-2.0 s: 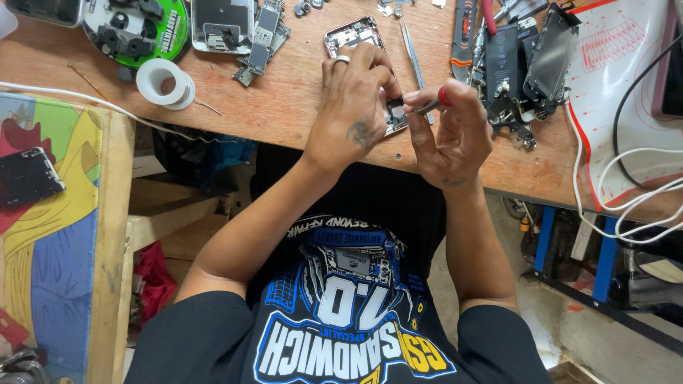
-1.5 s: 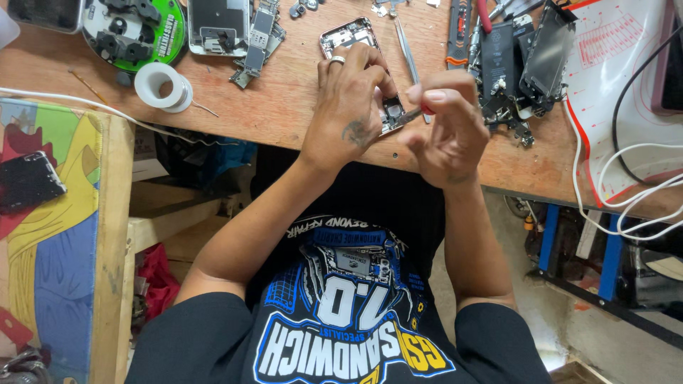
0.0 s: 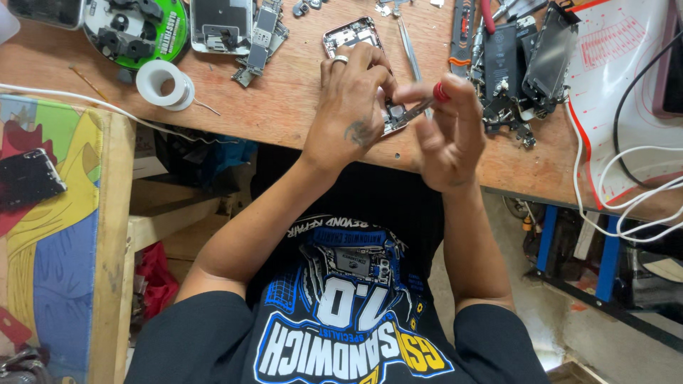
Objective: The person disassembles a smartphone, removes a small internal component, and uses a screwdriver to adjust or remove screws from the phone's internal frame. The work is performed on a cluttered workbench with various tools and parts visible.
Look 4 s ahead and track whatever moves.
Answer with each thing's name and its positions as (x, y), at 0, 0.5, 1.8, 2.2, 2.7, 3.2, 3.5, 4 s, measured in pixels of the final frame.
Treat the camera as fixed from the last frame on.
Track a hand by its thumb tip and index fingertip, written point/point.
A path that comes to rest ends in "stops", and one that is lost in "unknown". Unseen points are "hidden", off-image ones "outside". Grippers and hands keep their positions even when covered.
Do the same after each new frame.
red-capped precision screwdriver: (419, 108) (436, 108) (413, 113) (417, 110) (407, 121) (414, 113) (426, 109) (421, 117)
right hand: (419, 123)/(445, 78) (434, 114)/(472, 82) (394, 129)/(415, 93) (413, 114)/(425, 85) (393, 127)/(416, 102) (403, 129)/(439, 87) (419, 118)/(460, 78) (415, 124)/(448, 94)

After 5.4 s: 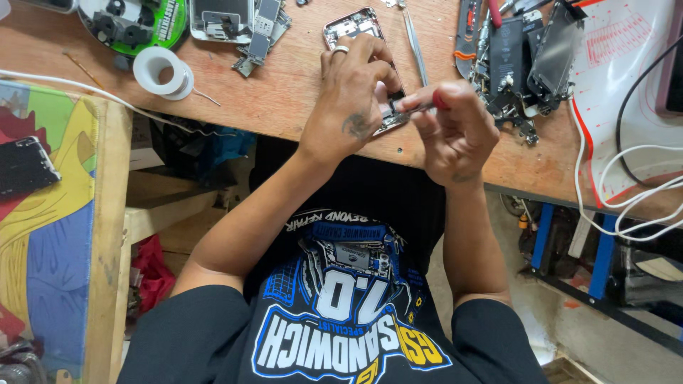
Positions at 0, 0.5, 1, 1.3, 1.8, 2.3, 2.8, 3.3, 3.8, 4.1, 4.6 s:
red-capped precision screwdriver: (418, 109) (415, 115) (416, 110) (417, 109) (477, 80) (411, 74) (410, 90) (416, 94) (410, 84) (410, 85) (422, 80)
left hand: (385, 89)/(393, 93) (385, 94)/(397, 91) (384, 92)/(394, 94) (384, 92)/(395, 95) (380, 93)/(394, 94) (384, 87)/(399, 80) (382, 91)/(388, 99) (383, 87)/(392, 82) (391, 102)/(395, 84) (395, 103)/(396, 83) (377, 88)/(391, 86)
right hand: (411, 114)/(439, 80) (400, 131)/(433, 91) (413, 126)/(442, 86) (408, 123)/(446, 81) (462, 85)/(526, 45) (409, 87)/(413, 63) (419, 97)/(411, 83) (411, 136)/(405, 89) (411, 135)/(415, 84) (411, 137)/(416, 82) (405, 130)/(408, 73)

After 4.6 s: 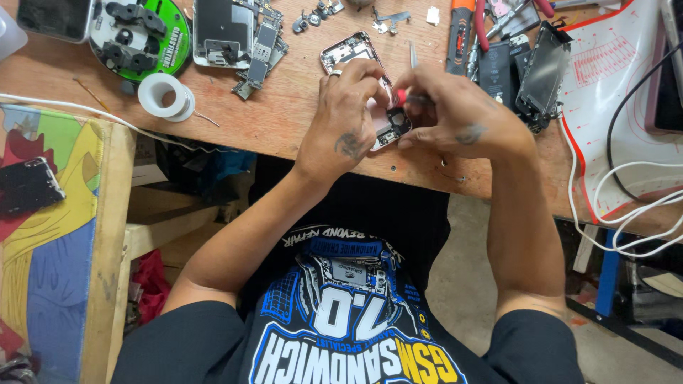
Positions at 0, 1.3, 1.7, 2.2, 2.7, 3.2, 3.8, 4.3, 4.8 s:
red-capped precision screwdriver: (412, 97) (440, 96) (444, 94) (434, 90) (439, 101) (437, 89) (439, 79) (436, 91) (435, 105)
opened pink smartphone frame: (367, 91) (361, 81) stops
left hand: (370, 105)/(383, 103) (399, 135)/(383, 116) (404, 138)/(385, 99) (402, 134)/(383, 98) stops
right hand: (398, 144)/(398, 91) (426, 97)/(448, 84) (440, 94)/(457, 82) (424, 87)/(442, 83) (427, 96)/(448, 87) (414, 85)/(445, 82) (423, 83)/(459, 45) (422, 98)/(454, 58) (415, 97)/(427, 106)

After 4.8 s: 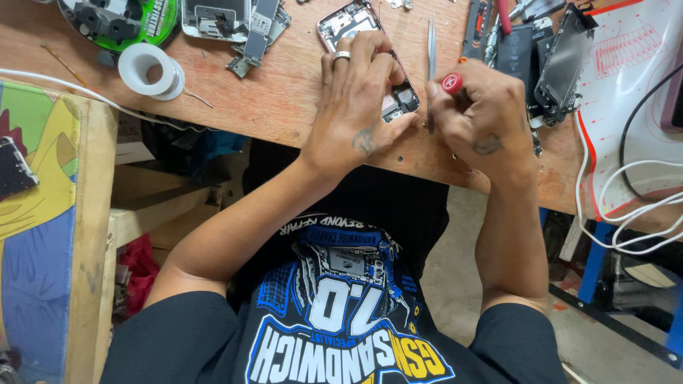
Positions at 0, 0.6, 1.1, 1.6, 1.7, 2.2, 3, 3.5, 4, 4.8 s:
red-capped precision screwdriver: (456, 93) (440, 86) (445, 81) (449, 80) (446, 81) (449, 83) (448, 77) (496, 83) (492, 77) (487, 67)
left hand: (414, 118)/(396, 79) (417, 121)/(393, 78) (417, 121)/(396, 80) (418, 123)/(398, 81) (419, 123)/(398, 82) (419, 123)/(398, 82) (418, 121)/(398, 84) (415, 122)/(398, 82) (416, 120)/(398, 82) (424, 138)/(400, 80)
right hand: (434, 83)/(446, 93) (421, 91)/(431, 93) (420, 93)/(429, 92) (424, 96)/(430, 93) (424, 95)/(430, 92) (426, 99)/(430, 96) (428, 83)/(438, 84) (510, 57)/(485, 69) (508, 63)/(496, 54) (475, 57)/(512, 45)

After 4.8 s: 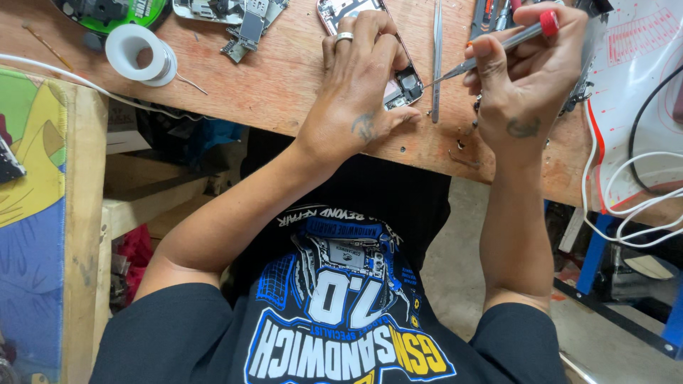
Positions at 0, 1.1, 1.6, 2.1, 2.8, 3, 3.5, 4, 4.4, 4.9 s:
red-capped precision screwdriver: (493, 52) (468, 56) (424, 43) (442, 30) stops
metal tweezers: (437, 61) (437, 61) (445, 21) (456, 29) (458, 120) (457, 117) (456, 118) (455, 115) (461, 115) (447, 103)
left hand: (425, 128)/(402, 66) (415, 116)/(402, 67) (413, 117)/(400, 64) (416, 108)/(400, 64) (407, 108)/(397, 67) stops
right hand: (481, 41)/(520, 29) (468, 64)/(485, 74) (431, 48)/(444, 50) (458, 48)/(468, 48) (453, 127)/(452, 106) (447, 125)/(445, 106) (447, 123)/(446, 106) (446, 122)/(446, 100) (450, 118)/(449, 102) (450, 108)/(451, 93)

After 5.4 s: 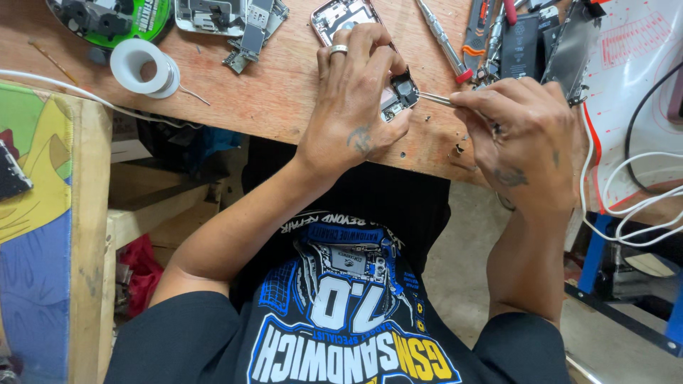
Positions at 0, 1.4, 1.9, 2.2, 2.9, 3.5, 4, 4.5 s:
metal tweezers: (446, 101) (444, 97) (465, 84) (439, 98) (438, 95) (431, 98) (435, 98) (437, 96)
right hand: (460, 113)/(460, 102) (488, 105)/(451, 86) (450, 108)/(458, 77) (464, 114)/(445, 91) (467, 113)/(447, 90) (459, 115)/(440, 91) (466, 117)/(442, 89) (474, 116)/(451, 101)

